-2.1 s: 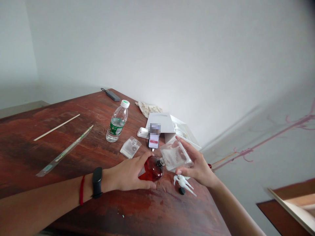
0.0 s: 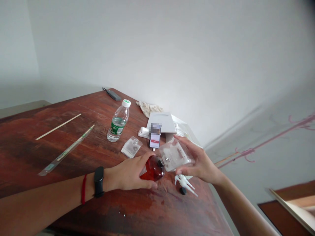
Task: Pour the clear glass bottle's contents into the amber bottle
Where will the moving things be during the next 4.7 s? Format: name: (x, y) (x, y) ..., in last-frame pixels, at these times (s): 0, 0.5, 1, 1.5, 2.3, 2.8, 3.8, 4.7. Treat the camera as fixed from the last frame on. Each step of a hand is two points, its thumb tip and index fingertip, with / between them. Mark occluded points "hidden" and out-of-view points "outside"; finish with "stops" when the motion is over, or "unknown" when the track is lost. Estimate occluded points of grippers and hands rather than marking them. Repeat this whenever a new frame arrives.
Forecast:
square clear glass bottle: (175, 155) (176, 156) (179, 158) (174, 155) (174, 155) (175, 154) (168, 155) (165, 156)
left hand: (156, 190)/(157, 156) (156, 190)/(156, 157) (157, 189)/(158, 159) (158, 188)/(157, 159) (156, 184)/(155, 156) (155, 181)/(155, 155) (155, 182)/(154, 155) (156, 183)/(154, 156)
right hand: (175, 173)/(173, 137) (175, 172)/(174, 136) (182, 169)/(176, 145) (180, 158)/(172, 148) (179, 158)/(176, 151) (177, 156)/(176, 150) (163, 158)/(174, 155) (161, 160)/(170, 158)

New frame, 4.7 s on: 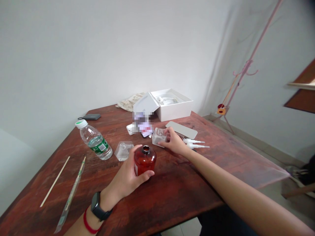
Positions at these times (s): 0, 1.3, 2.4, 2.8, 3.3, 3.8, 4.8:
left hand: (153, 171)/(143, 147) (153, 171)/(143, 147) (153, 171)/(143, 147) (153, 171)/(144, 147) (153, 171)/(144, 147) (154, 171)/(144, 147) (156, 180)/(148, 148)
right hand: (158, 143)/(165, 135) (168, 127)/(170, 141) (159, 135)/(169, 141) (160, 136)/(171, 141) (160, 136)/(171, 141) (159, 137)/(171, 142) (146, 136)/(146, 135)

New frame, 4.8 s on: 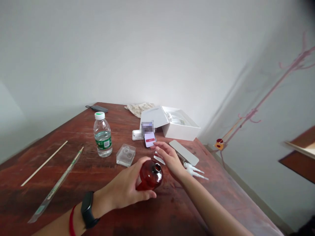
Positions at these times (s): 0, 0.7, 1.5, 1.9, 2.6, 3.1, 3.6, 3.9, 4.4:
square clear glass bottle: (126, 155) (125, 156) (139, 151) (152, 152) (153, 151) (157, 151) (157, 151) (156, 151) (153, 151)
left hand: (157, 197)/(153, 160) (155, 208)/(157, 170) unknown
right hand: (155, 147)/(153, 146) (128, 168)/(131, 145) (139, 160)/(144, 146) (152, 159)/(156, 147) (153, 158)/(157, 146) (158, 154)/(161, 144) (160, 154)/(160, 142) (159, 155)/(159, 142) (154, 158)/(156, 144)

